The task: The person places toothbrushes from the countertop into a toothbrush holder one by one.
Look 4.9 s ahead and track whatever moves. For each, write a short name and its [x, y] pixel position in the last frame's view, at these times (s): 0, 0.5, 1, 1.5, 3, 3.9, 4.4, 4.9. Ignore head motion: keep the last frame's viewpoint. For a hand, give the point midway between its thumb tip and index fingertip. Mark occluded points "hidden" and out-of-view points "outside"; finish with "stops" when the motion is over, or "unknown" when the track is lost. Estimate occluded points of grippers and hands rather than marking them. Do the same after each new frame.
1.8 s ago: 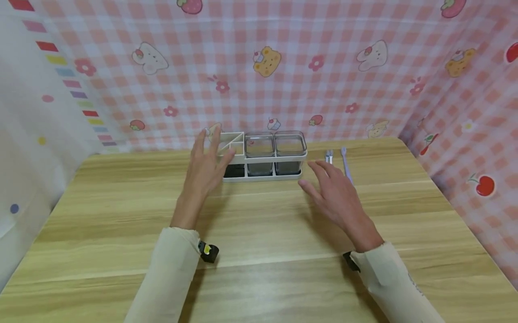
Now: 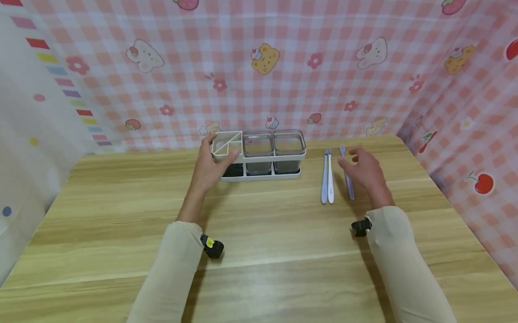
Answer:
purple toothbrush: [347, 173] [347, 173] [346, 173] [346, 172] [346, 168] [341, 158] [340, 143] [334, 128]
right hand: [339, 155] [338, 153] [336, 157] [336, 161] [341, 155] [340, 142] [339, 130] [336, 115]

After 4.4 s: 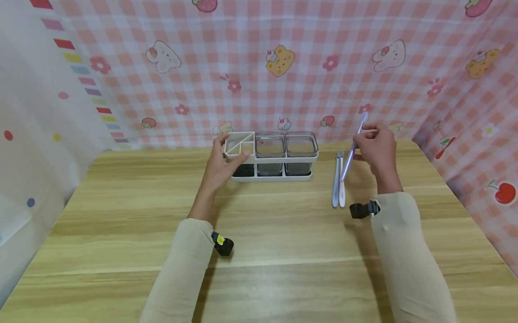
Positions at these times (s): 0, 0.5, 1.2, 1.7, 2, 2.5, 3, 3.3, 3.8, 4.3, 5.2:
purple toothbrush: [354, 146] [349, 131] [338, 115] [328, 110] [318, 108] [303, 106] [290, 107] [282, 110] [274, 112] [265, 117] [256, 128]
right hand: [353, 133] [350, 117] [341, 103] [331, 99] [322, 96] [307, 96] [296, 97] [289, 100] [279, 103] [268, 110] [255, 120]

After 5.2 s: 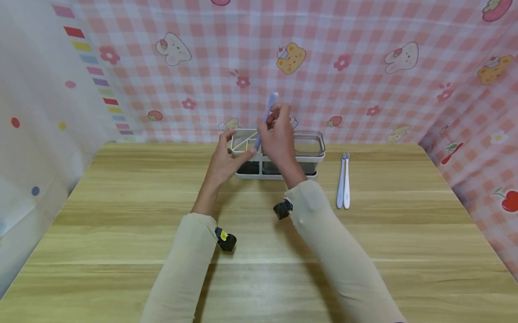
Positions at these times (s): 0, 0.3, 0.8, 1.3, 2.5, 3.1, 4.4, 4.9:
purple toothbrush: [265, 126] [263, 129] [262, 132] [261, 135] [258, 139] stops
right hand: [264, 117] [264, 120] [263, 126] [261, 130] [261, 132] [266, 133] [300, 138] [310, 140]

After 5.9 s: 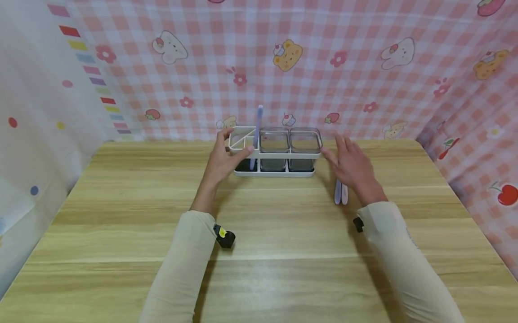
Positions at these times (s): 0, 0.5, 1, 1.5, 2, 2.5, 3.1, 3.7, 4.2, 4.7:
white toothbrush: [345, 191] [345, 191] [345, 191] [344, 177] [348, 179] [350, 176] [351, 167] [351, 153] [348, 144] [343, 133]
right hand: [325, 141] [332, 142] [337, 148] [337, 161] [340, 163] [343, 160] [349, 149] [354, 137] [353, 126] [351, 116]

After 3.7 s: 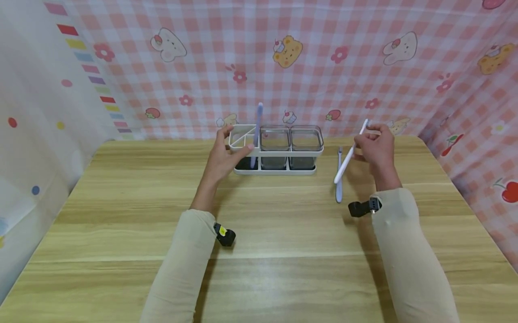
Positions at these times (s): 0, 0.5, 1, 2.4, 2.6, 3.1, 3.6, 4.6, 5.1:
white toothbrush: [351, 151] [349, 140] [343, 129] [325, 111] [322, 110] [312, 104] [297, 102] [272, 109] [265, 113]
right hand: [355, 134] [355, 123] [352, 113] [338, 96] [335, 95] [325, 91] [312, 86] [283, 94] [275, 104]

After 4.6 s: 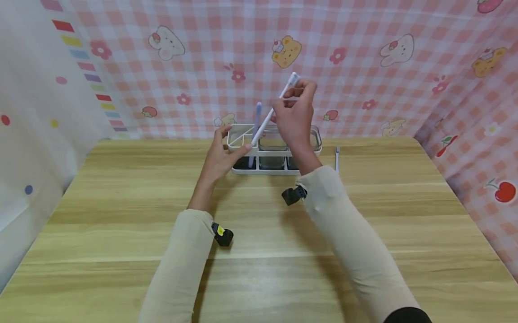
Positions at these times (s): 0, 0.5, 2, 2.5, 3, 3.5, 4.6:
white toothbrush: [274, 109] [268, 113] [257, 131] [255, 137] stops
right hand: [282, 94] [274, 103] [261, 118] [260, 123] [260, 125] [261, 125] [272, 139]

